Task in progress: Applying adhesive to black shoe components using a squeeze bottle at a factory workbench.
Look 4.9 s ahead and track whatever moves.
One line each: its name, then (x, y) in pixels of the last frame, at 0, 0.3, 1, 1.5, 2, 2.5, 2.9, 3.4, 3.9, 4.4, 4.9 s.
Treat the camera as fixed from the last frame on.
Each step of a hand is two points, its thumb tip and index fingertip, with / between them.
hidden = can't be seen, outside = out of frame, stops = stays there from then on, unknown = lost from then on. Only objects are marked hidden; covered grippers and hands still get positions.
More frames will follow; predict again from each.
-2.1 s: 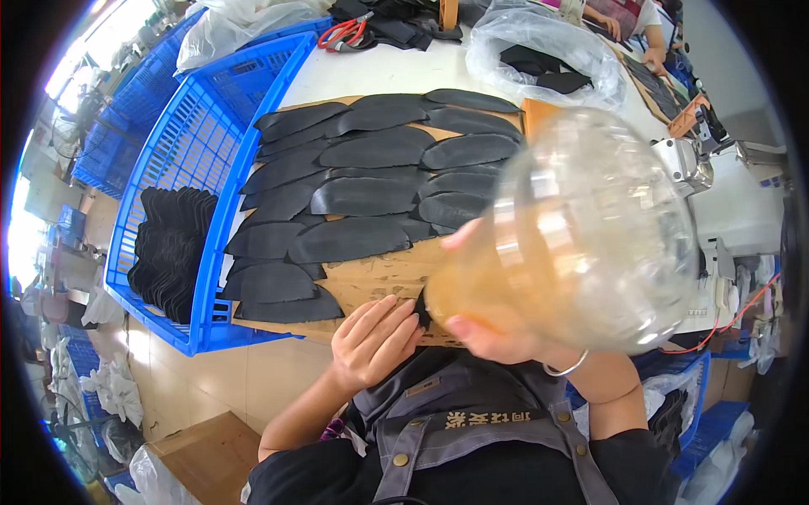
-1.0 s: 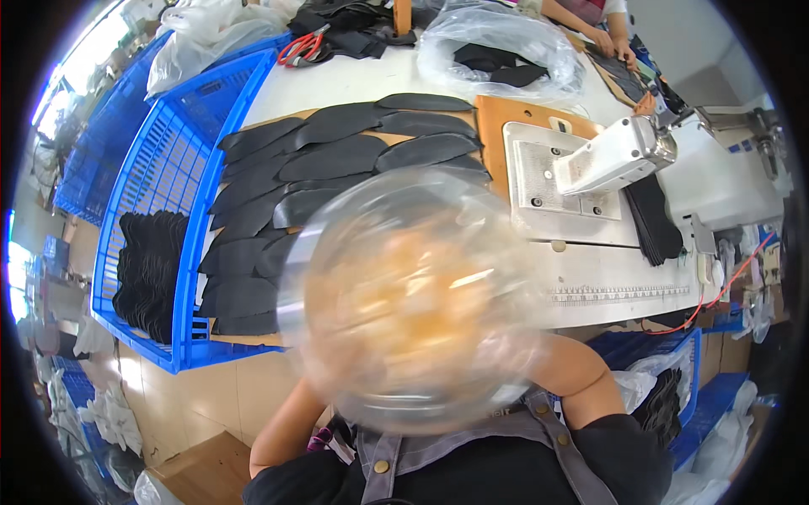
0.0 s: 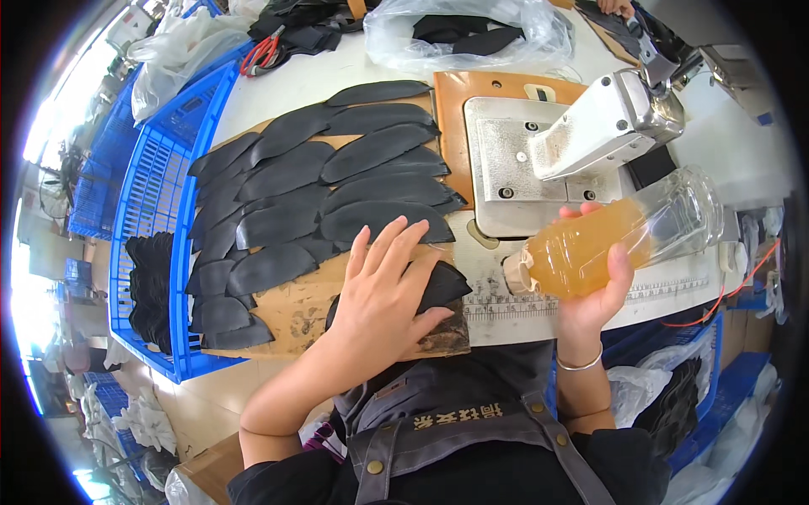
clear squeeze bottle of amber glue: (613, 237) (615, 239) (614, 236) (614, 234) (610, 232) (609, 230) (612, 233) (419, 279) (388, 350) (483, 232) (376, 338)
black curved shoe piece: (417, 290) (421, 282) (149, 218) (225, 177) (223, 180) stops
left hand: (442, 311)/(433, 258) (427, 294)/(422, 257) (145, 212)/(145, 213) (233, 172)/(224, 186) (217, 174)/(208, 181) (201, 181)/(203, 164) (250, 272)/(254, 286) (341, 346)/(336, 332) (343, 352)/(338, 338) (341, 345)/(339, 337) (335, 343)/(335, 336)
right hand: (623, 247)/(605, 201) (624, 252)/(610, 202) (623, 244)/(607, 200) (616, 242)/(605, 201) (614, 239)/(602, 199) (610, 236)/(600, 198) (615, 241)/(605, 197) (368, 340)/(385, 219) (287, 313)/(264, 235) (417, 285)/(418, 208) (337, 361)/(314, 285)

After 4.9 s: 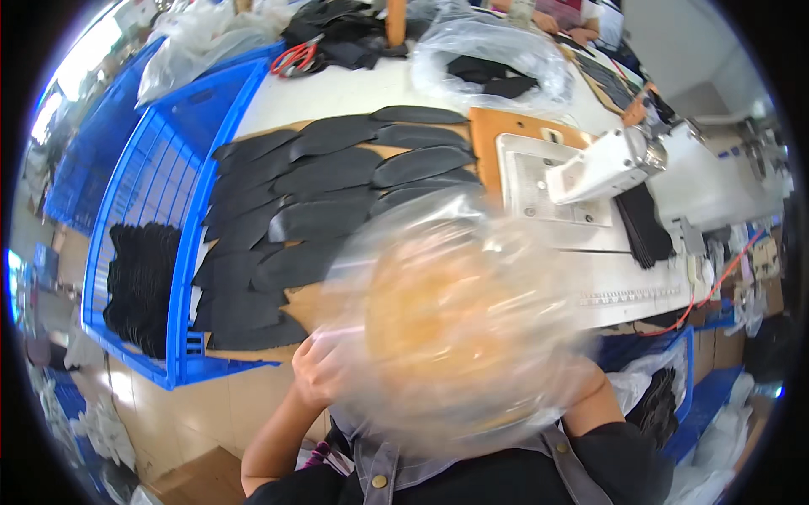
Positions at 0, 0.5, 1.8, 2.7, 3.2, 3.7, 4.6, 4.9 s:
clear squeeze bottle of amber glue: (449, 322) (612, 240) (608, 245) (600, 245) (600, 245) (596, 241) (490, 263) (586, 234)
black curved shoe piece: (427, 301) (427, 301) (446, 288) (243, 222) (235, 219) (229, 223) stops
left hand: (364, 348)/(369, 340) (358, 344)/(359, 338) (454, 289)/(445, 269) (238, 218)/(232, 227) (234, 220)/(225, 223) (376, 340)/(375, 330) (379, 351)/(378, 339) (373, 351)/(375, 343)
right hand: (397, 354)/(396, 271) (527, 276)/(557, 227) (604, 256)/(599, 219) (603, 249)/(593, 221) (601, 251)/(592, 221) (596, 261)/(587, 201) (419, 312)/(437, 227) (536, 264)/(578, 208)

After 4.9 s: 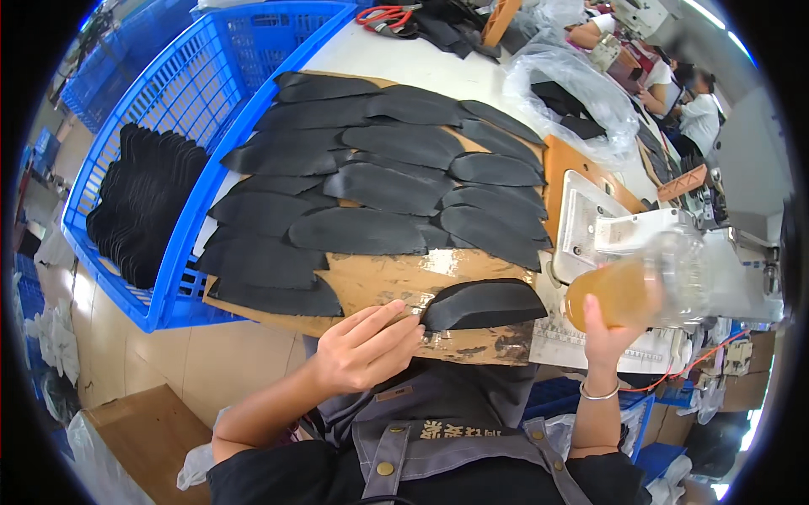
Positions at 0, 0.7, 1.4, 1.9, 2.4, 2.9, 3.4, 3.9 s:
clear squeeze bottle of amber glue: (635, 288) (620, 297) (629, 307) (627, 306) (624, 304) (623, 301) (627, 304) (587, 308)
black curved shoe piece: (484, 304) (484, 304) (484, 304) (492, 294) (235, 196) (264, 191) (271, 194) (271, 194)
left hand: (405, 339)/(413, 331) (392, 334)/(404, 327) (516, 326)/(531, 275) (512, 298)/(508, 280) (218, 181)/(205, 202) (298, 204)/(276, 199) (356, 263)/(347, 235) (410, 338)/(420, 327)
right hand: (585, 299)/(635, 263) (538, 333)/(583, 265) (637, 316)/(628, 284) (635, 315)/(624, 281) (631, 310)/(621, 282) (631, 305)/(618, 281) (637, 309)/(626, 280) (503, 348)/(553, 242)

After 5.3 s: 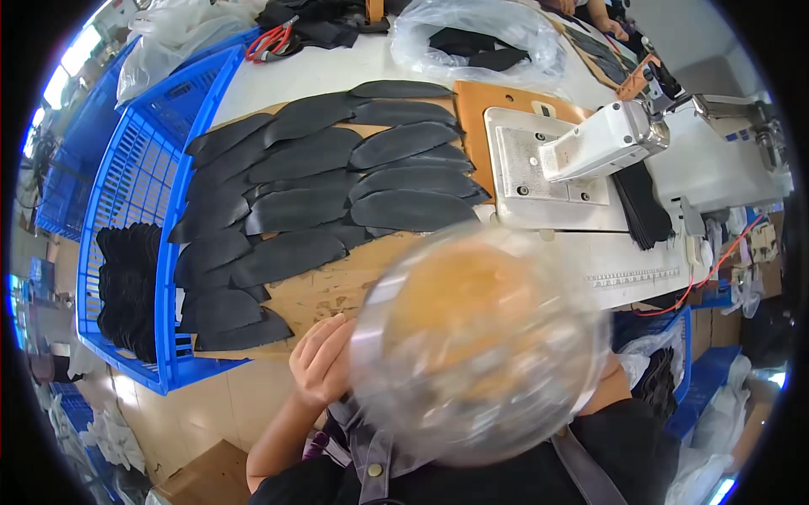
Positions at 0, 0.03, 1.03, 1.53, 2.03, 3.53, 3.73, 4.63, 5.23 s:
clear squeeze bottle of amber glue: (478, 338) (537, 302) (604, 232) (602, 232) (602, 230) (596, 233) (598, 233) (598, 229) (569, 236)
black curved shoe piece: (419, 285) (419, 285) (434, 277) (436, 280) (444, 274) (341, 279) (146, 299) (230, 287) (219, 297)
left hand: (357, 340)/(360, 331) (357, 339)/(360, 329) (458, 294)/(456, 246) (479, 299)/(478, 253) (467, 283)/(468, 254) (324, 273)/(311, 261) (99, 320)/(105, 274) (224, 273)/(197, 255) (361, 340)/(361, 327)
right hand: (422, 324)/(442, 236) (449, 308)/(469, 223) (614, 241)/(594, 206) (610, 239)/(592, 206) (610, 237)/(590, 205) (606, 235)/(581, 208) (611, 238)/(588, 208) (611, 231)/(590, 208) (563, 269)/(559, 185)

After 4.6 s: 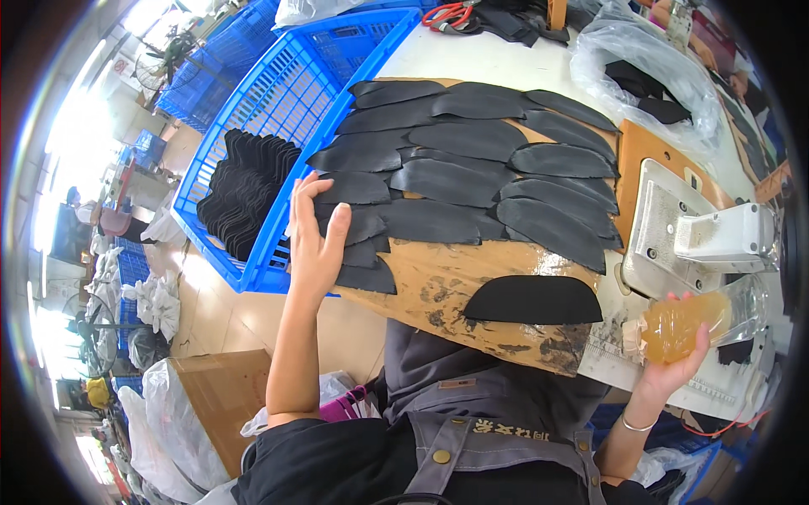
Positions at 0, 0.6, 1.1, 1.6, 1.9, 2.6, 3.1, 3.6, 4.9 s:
clear squeeze bottle of amber glue: (695, 321) (675, 317) (526, 315) (570, 307) (630, 296) (508, 342) (721, 339) (694, 332) (690, 325)
black curved shoe piece: (533, 299) (533, 299) (533, 299) (533, 299) (533, 299) (533, 299) (533, 299) (533, 299) (339, 254)
left hand: (349, 211)/(329, 186) (451, 325)/(458, 313) (459, 330)/(465, 316) (454, 333)/(463, 320) (453, 330)/(461, 318) (433, 333)/(446, 316) (450, 326)/(450, 315) (565, 336)/(586, 275) (341, 248)/(327, 249)
right hand: (704, 328)/(697, 296) (658, 345)/(685, 262) (443, 345)/(489, 239) (485, 326)/(545, 232) (544, 306)/(600, 238) (441, 344)/(487, 263) (713, 346)/(726, 306) (702, 352)/(698, 296) (704, 334)/(694, 293)

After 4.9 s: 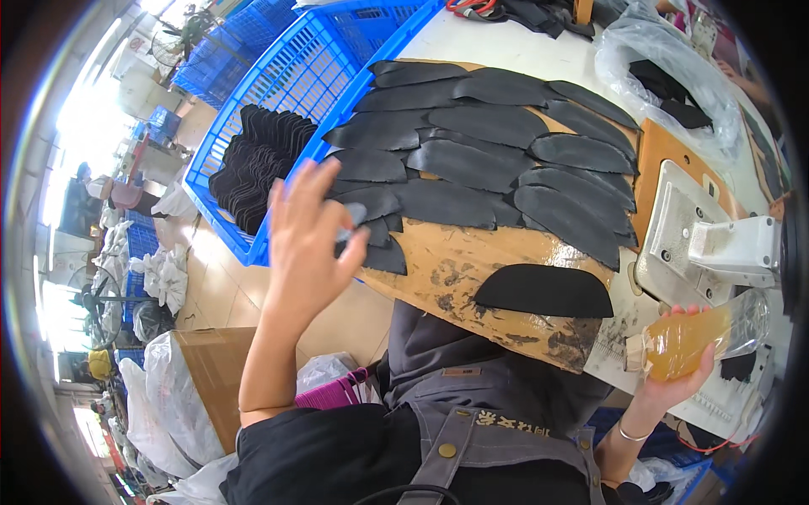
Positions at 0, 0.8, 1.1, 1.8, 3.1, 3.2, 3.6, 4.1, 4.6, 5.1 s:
clear squeeze bottle of amber glue: (698, 337) (700, 338) (641, 307) (602, 308) (721, 345) (711, 343) (703, 342) (702, 339) stops
black curved shoe piece: (545, 290) (545, 290) (545, 290) (545, 290) (545, 290) (545, 290) (540, 296) (546, 290) (361, 72) (479, 119)
left hand: (354, 227)/(339, 226) (454, 320)/(467, 302) (467, 323)/(475, 305) (466, 322)/(475, 310) (466, 311)/(466, 298) (499, 313)/(504, 290) (577, 321)/(599, 283) (567, 285)/(570, 272) (360, 51)/(357, 59) (509, 108)/(498, 103)
right hand: (710, 347)/(705, 304) (705, 366)/(711, 301) (576, 342)/(638, 234) (501, 301)/(564, 216) (729, 358)/(733, 317) (726, 359)/(728, 318) (716, 359)/(713, 311) (713, 356)/(708, 307) (714, 352)/(711, 308) (708, 347)/(704, 305)

